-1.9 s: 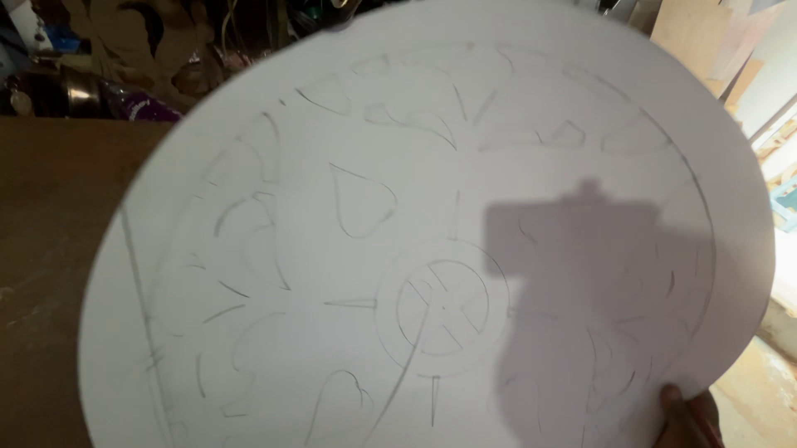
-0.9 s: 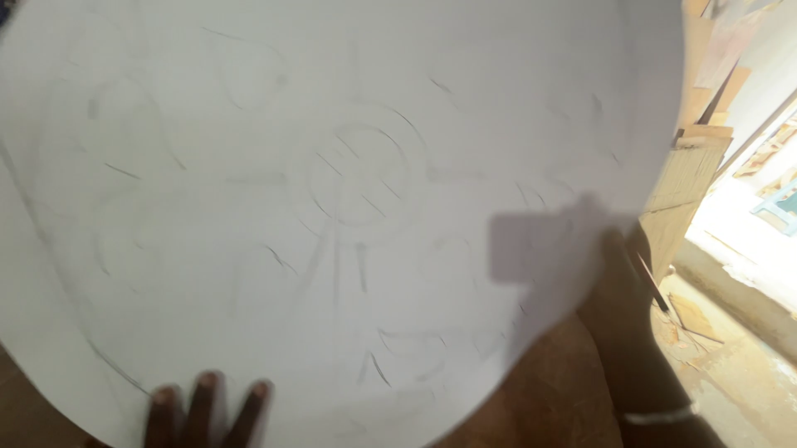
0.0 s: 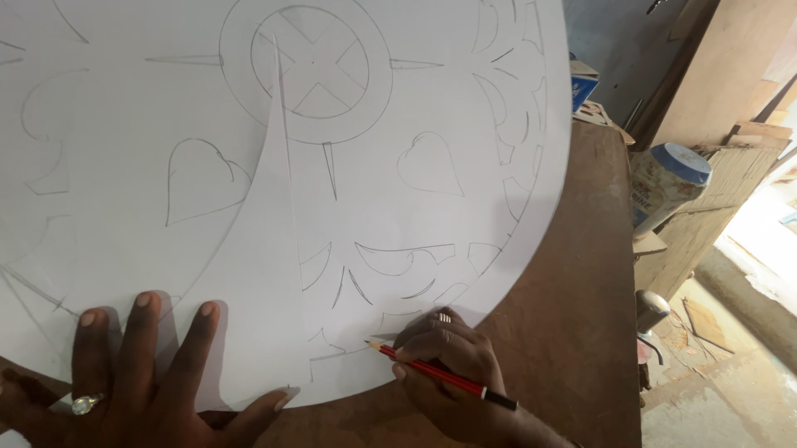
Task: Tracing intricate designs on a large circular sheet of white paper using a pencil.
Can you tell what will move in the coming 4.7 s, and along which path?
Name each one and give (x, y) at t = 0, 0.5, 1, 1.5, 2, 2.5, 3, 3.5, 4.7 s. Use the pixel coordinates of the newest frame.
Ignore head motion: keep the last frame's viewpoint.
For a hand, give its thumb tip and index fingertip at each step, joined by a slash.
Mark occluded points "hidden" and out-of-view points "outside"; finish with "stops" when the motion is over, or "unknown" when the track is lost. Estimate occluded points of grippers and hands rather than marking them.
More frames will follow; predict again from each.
large circular white paper with pencil designs: (293, 174) (304, 200) stops

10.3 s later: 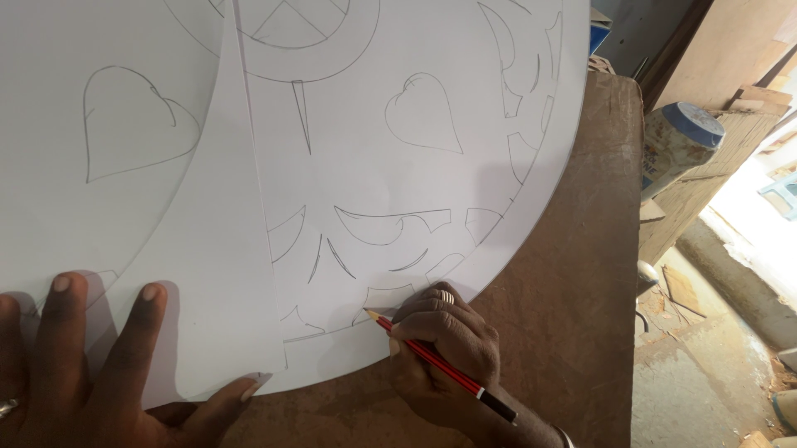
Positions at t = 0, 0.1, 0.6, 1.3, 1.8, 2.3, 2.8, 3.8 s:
right hand: (397, 329)/(401, 330) (398, 331)/(404, 330) (399, 324)/(406, 320) (400, 327)/(406, 324) (395, 329)/(402, 331) (388, 337)/(398, 336) stops

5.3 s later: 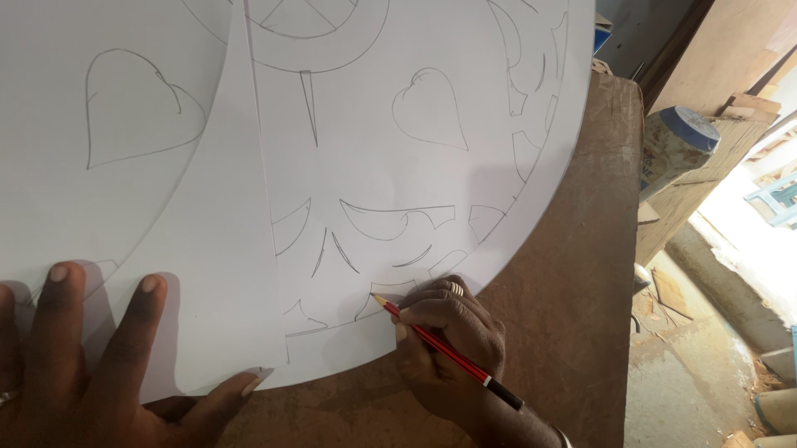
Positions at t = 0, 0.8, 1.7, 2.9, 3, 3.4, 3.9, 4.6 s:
red pencil with black end: (447, 350) (460, 307) (448, 310) (448, 311) (448, 311) (450, 313) (455, 315) (459, 320)
right hand: (401, 320)/(409, 316) (412, 289)/(416, 280) (400, 292)/(405, 288) (401, 294)/(403, 288) (400, 294)/(402, 288) (408, 294)/(407, 290) (414, 295)/(413, 297) (412, 303)/(417, 305)

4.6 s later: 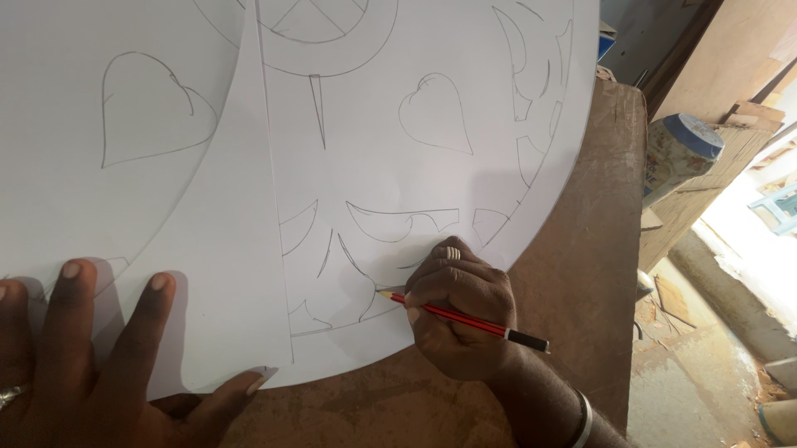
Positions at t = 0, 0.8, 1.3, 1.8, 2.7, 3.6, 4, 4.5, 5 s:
right hand: (416, 304)/(421, 305) (415, 297)/(417, 301) (410, 295)/(409, 291) (417, 297)/(417, 297) (419, 303)/(418, 303) (419, 306)/(417, 304) (418, 308)/(420, 308) (412, 297)/(410, 292) (416, 303)/(417, 304)

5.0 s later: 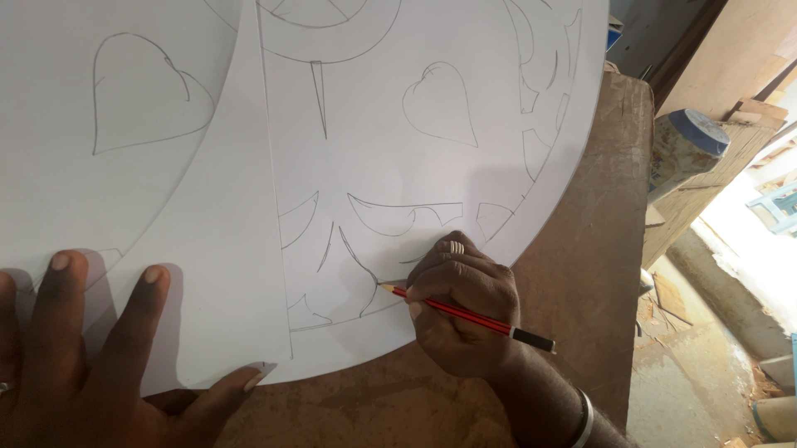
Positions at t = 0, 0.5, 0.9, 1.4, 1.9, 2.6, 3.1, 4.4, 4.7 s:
red pencil with black end: (466, 316) (466, 320) (469, 328) (460, 331) (457, 334) (451, 335) (448, 338) (454, 332) (456, 328)
right hand: (419, 298)/(421, 299) (416, 308)/(418, 307) (419, 310)/(422, 307) (414, 308)/(415, 305) (410, 316)/(413, 316) (404, 324)/(406, 324) (393, 323)/(402, 324) (403, 313)/(408, 315) (410, 308)/(414, 306)

